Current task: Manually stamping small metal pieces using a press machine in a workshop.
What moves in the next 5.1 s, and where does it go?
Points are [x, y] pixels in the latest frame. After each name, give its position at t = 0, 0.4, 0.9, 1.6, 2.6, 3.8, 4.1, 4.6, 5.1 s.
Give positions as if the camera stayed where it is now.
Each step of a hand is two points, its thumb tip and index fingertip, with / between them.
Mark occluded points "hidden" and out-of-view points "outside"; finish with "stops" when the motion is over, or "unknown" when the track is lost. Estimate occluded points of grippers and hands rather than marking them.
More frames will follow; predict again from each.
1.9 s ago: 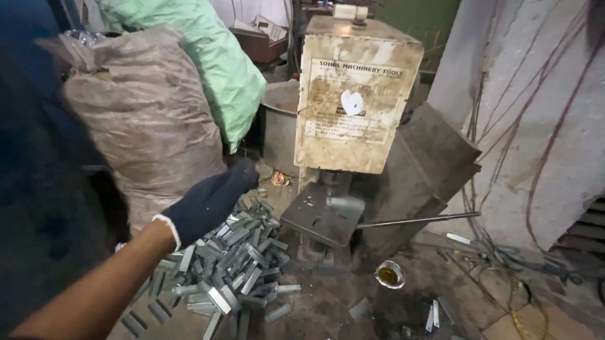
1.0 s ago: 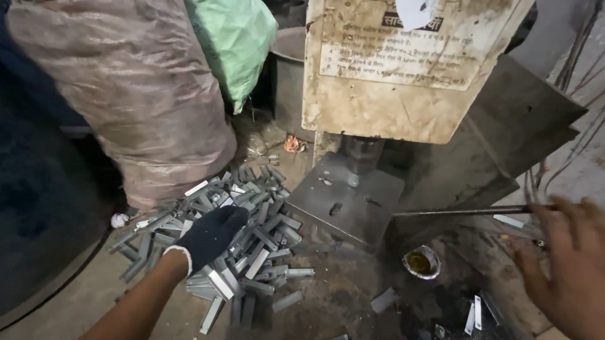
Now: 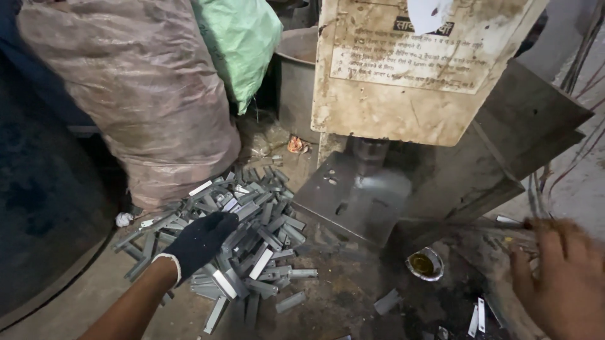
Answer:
long steel press lever: [477, 223] [447, 251] [444, 256] [442, 252] [451, 251] [494, 212] stops
left hand: [234, 220]/[232, 220] [234, 220]/[234, 222] [231, 226]/[230, 225] [290, 236]/[291, 228] [345, 229]/[335, 206] [199, 186]/[203, 186] [264, 142]/[269, 124] [375, 159]/[382, 133] [389, 160]/[400, 155]
right hand: [521, 253]/[544, 229] [481, 307]/[497, 269] [454, 304]/[468, 263] [454, 297]/[466, 259] [463, 286]/[477, 253] [521, 246]/[550, 224] [519, 248]/[547, 221] [518, 253]/[543, 211] [511, 254]/[537, 210]

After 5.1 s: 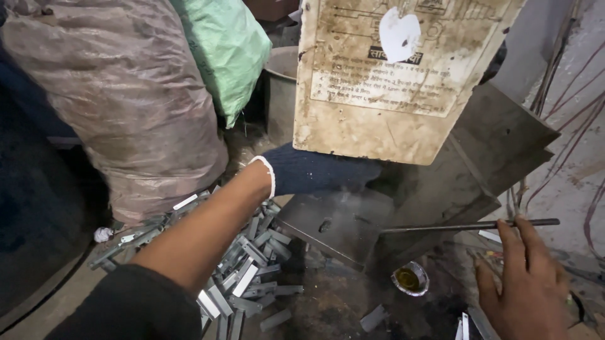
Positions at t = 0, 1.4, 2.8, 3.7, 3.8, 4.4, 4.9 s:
long steel press lever: [471, 226] [461, 235] [461, 237] [460, 240] [460, 242] [455, 249] [454, 249]
left hand: [363, 177]/[375, 172] [386, 182]/[402, 172] [375, 189]/[398, 168] [373, 187]/[390, 181] [360, 186]/[386, 183] [356, 195]/[385, 192] [380, 186]/[396, 184]
right hand: [483, 267]/[505, 224] [474, 279]/[500, 236] [465, 281]/[495, 236] [462, 285]/[494, 239] [459, 285]/[490, 242] [458, 289]/[487, 248] [454, 280]/[485, 246]

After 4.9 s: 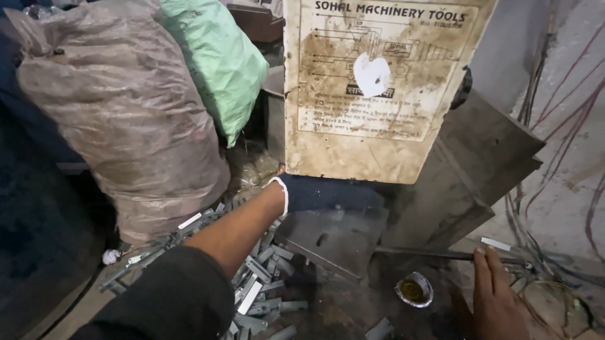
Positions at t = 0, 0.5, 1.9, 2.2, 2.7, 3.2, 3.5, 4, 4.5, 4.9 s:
left hand: [369, 197]/[385, 194] [358, 194]/[373, 189] [319, 215]/[329, 204] [368, 184]/[379, 170] [349, 188]/[359, 169] [325, 199]/[337, 187] [326, 190]/[333, 179] [333, 190]/[336, 185] [330, 195]/[336, 187] [316, 211]/[324, 205]
right hand: [452, 286]/[480, 251] [454, 295]/[476, 252] [453, 298]/[472, 260] [454, 300]/[472, 261] [455, 304]/[471, 261] [452, 301]/[471, 261] [454, 303]/[472, 259] [452, 291]/[479, 247] [455, 290]/[480, 247] [457, 292]/[481, 248]

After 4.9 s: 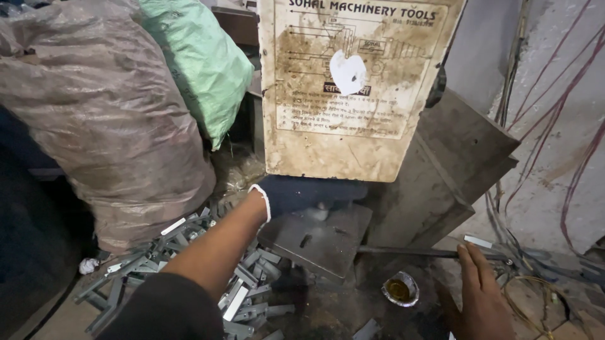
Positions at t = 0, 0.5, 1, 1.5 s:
left hand: [302, 215]/[311, 208] [331, 198]/[341, 193] [353, 201]/[366, 197] [274, 166]/[273, 171]

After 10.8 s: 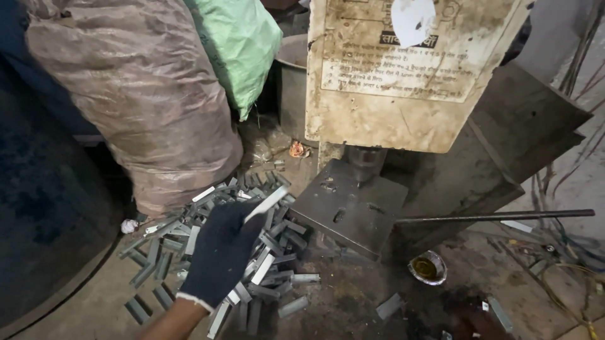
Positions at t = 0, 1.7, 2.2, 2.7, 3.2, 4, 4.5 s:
long steel press lever: [493, 216] [493, 216] [493, 216] [493, 216] [493, 216] [482, 220] [466, 237]
small silver metal channel piece: [267, 204] hidden hidden [375, 252] [341, 195] [343, 191] [345, 181]

